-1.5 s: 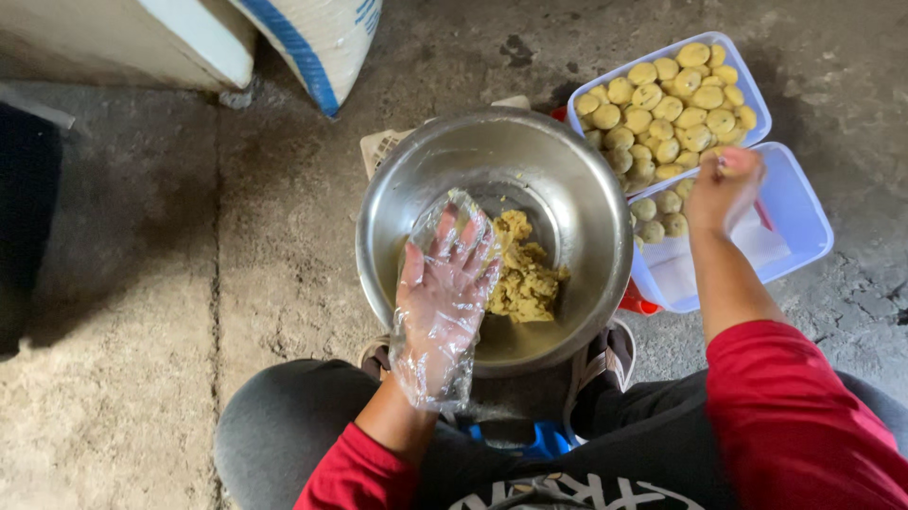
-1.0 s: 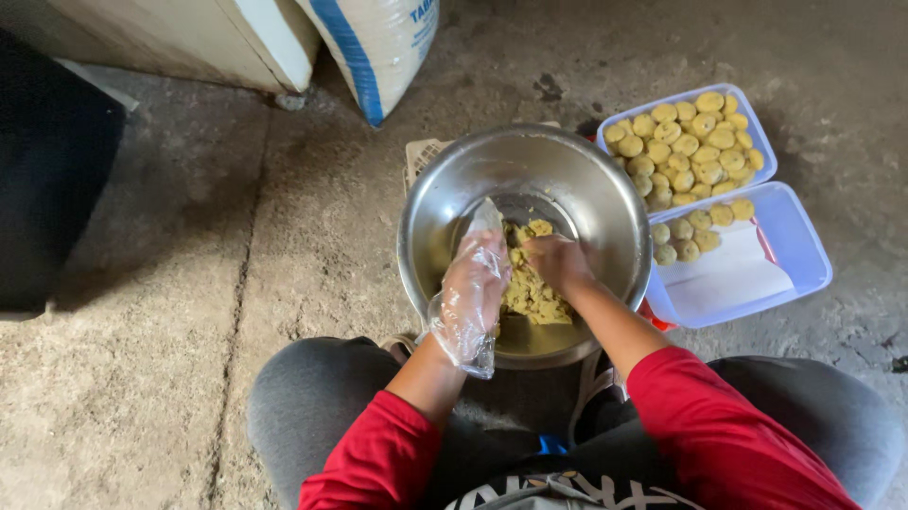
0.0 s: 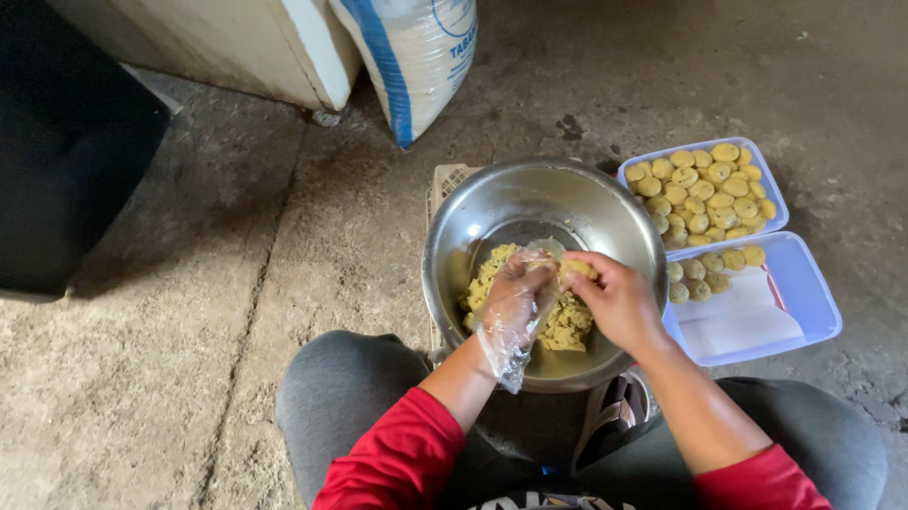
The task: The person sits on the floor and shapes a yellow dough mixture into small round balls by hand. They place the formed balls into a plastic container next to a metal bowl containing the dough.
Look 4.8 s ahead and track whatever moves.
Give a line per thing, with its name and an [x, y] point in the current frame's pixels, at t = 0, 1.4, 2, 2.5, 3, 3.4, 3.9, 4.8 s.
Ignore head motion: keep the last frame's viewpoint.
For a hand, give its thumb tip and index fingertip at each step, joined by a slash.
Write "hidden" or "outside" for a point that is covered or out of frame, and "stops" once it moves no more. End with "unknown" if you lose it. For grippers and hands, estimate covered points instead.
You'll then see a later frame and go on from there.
small yellow dough ball: [575, 272] [643, 248] [639, 246] hidden hidden hidden hidden [522, 307]
left hand: [555, 260]/[556, 249] [515, 253]/[545, 250] [516, 253]/[562, 253] [510, 284]/[555, 257] [539, 260]/[577, 252] [535, 259]/[570, 244] [509, 293]/[532, 233] [484, 239]/[519, 231]
right hand: [563, 268]/[557, 239] [652, 210]/[625, 226] [647, 206]/[623, 216] [513, 318]/[486, 264] [523, 275]/[525, 219] [517, 284]/[530, 218] [507, 304]/[494, 256] [518, 318]/[516, 288]

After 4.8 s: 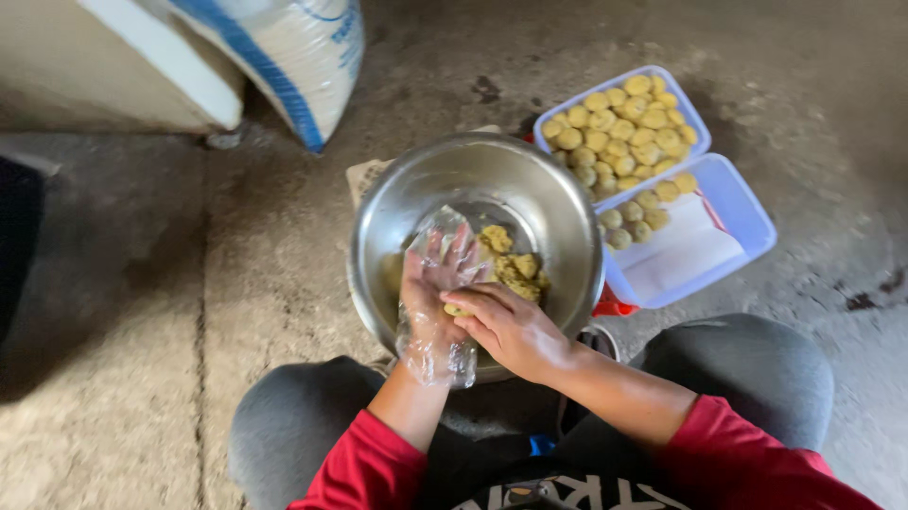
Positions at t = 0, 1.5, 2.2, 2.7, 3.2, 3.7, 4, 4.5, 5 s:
small yellow dough ball: [455, 309] [675, 214] stops
small yellow dough ball: hidden hidden [499, 267] [539, 245] [561, 244] [495, 266] [524, 250] [540, 248] [559, 246]
left hand: [410, 240]/[446, 220] [417, 254]/[448, 233] [496, 255]/[496, 248] [484, 253]/[488, 254] [513, 278]/[508, 250] [485, 263]/[488, 255] [484, 258]/[478, 254] [445, 241]/[448, 209] [467, 245]/[498, 225]
right hand: [459, 317]/[449, 287] [504, 267]/[493, 246] [473, 268]/[469, 227] [525, 192]/[488, 206] [555, 165]/[527, 217] [473, 252]/[460, 244] [492, 259]/[492, 237] [577, 164]/[560, 229] [568, 173]/[538, 230]

